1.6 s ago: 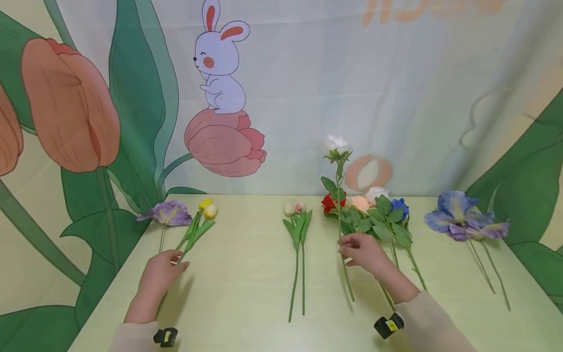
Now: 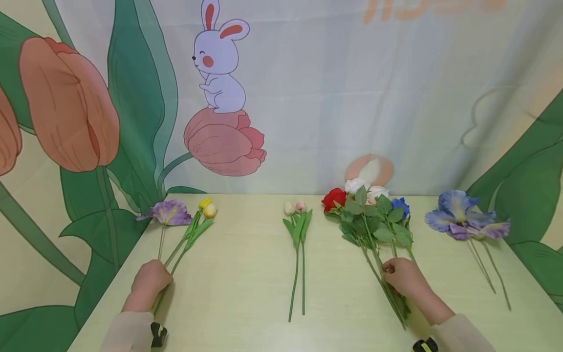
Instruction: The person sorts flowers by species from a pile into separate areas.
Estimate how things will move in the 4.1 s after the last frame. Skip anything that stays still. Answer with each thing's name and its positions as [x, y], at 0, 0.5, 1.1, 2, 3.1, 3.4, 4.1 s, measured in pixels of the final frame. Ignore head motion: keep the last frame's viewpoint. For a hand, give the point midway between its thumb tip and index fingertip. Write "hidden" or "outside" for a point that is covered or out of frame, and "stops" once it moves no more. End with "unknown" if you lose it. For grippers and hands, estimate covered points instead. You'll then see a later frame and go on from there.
cream tulip: [183, 253] [190, 251] [211, 217] [276, 203] [294, 208] [299, 213] [297, 246]
left hand: [175, 272] [187, 268] [214, 242] [274, 235] [293, 238] [281, 236] [187, 246]
right hand: [374, 262] [373, 262] [356, 237] [299, 225] [292, 224] [295, 228] [295, 254]

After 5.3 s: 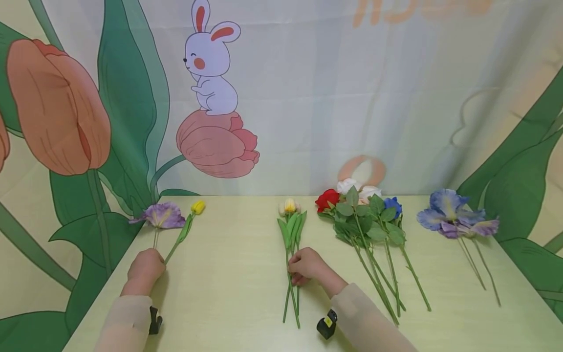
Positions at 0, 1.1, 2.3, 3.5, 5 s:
yellow tulip: [174, 247] [195, 229] [268, 213] [277, 234] [281, 257]
left hand: [171, 258] [194, 246] [265, 236] [241, 242] [154, 265]
right hand: [288, 262] [288, 248] [270, 231] [278, 244] [281, 261]

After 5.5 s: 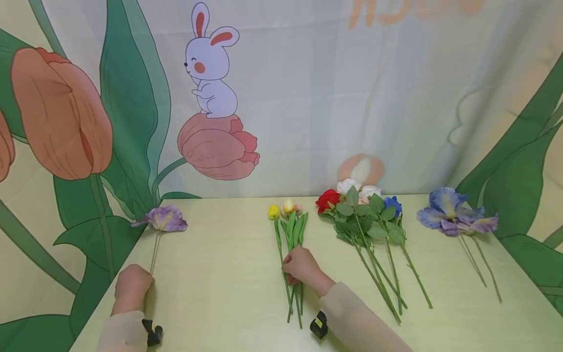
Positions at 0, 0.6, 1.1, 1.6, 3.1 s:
purple iris: [157, 242] [161, 223] [181, 205] [204, 199] [285, 199]
left hand: [158, 271] [170, 254] [188, 240] [209, 237] [286, 246]
right hand: [283, 262] [285, 265] [284, 259] [292, 256] [284, 237]

